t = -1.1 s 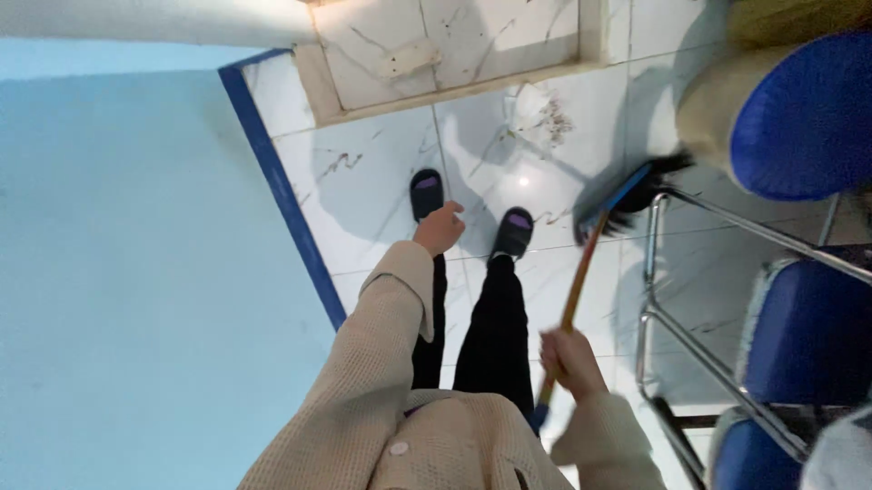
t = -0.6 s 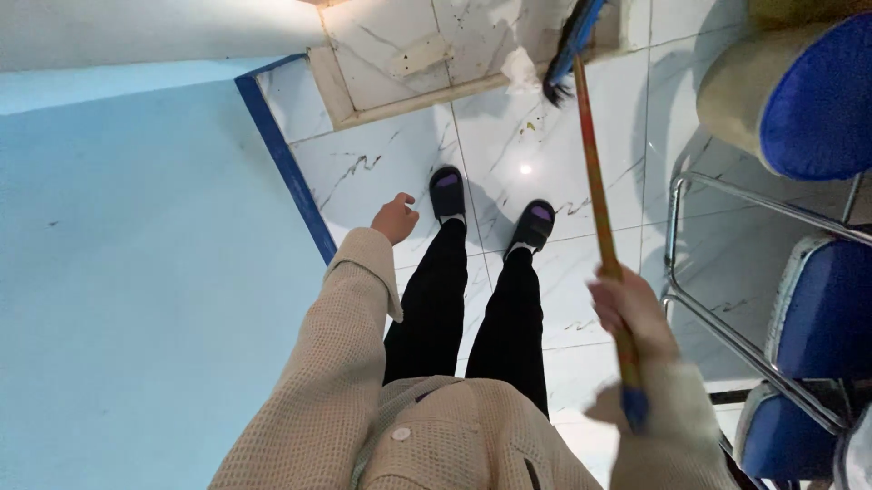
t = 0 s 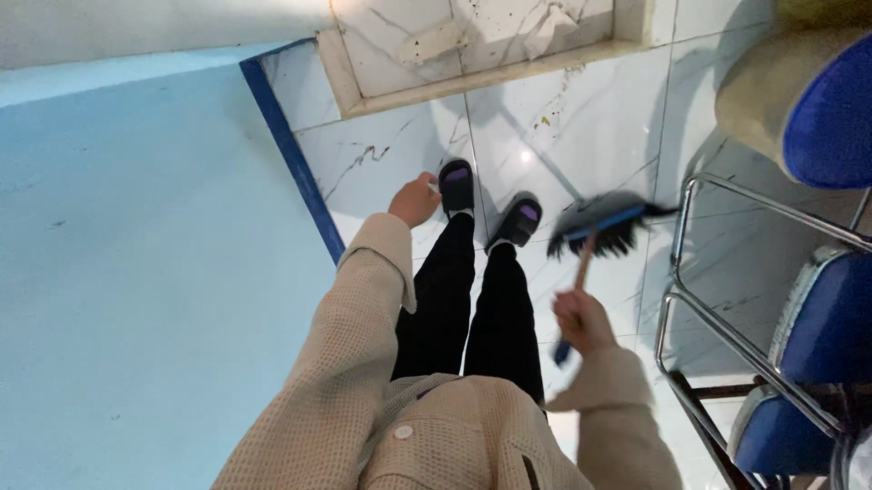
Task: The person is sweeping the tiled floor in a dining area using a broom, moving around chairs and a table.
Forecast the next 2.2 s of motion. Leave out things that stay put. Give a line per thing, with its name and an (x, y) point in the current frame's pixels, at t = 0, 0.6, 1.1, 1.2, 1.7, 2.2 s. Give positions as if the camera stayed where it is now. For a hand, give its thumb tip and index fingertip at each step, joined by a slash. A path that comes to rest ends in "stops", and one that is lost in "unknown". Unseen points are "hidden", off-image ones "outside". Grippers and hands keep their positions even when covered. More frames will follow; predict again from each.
broom with blue head and orange handle: (586, 259) (578, 190) (607, 277) (572, 261) (532, 172) (368, 232)
left hand: (438, 195)/(435, 182) (434, 205)/(433, 193) (441, 207)/(439, 192) (433, 207)/(432, 193) (416, 200)/(413, 186) (374, 218)/(365, 217)
right hand: (569, 288)/(579, 307) (573, 303)/(574, 292) (586, 337)/(595, 354) (559, 291)/(574, 309) (558, 304)/(556, 294) (444, 269)/(452, 280)

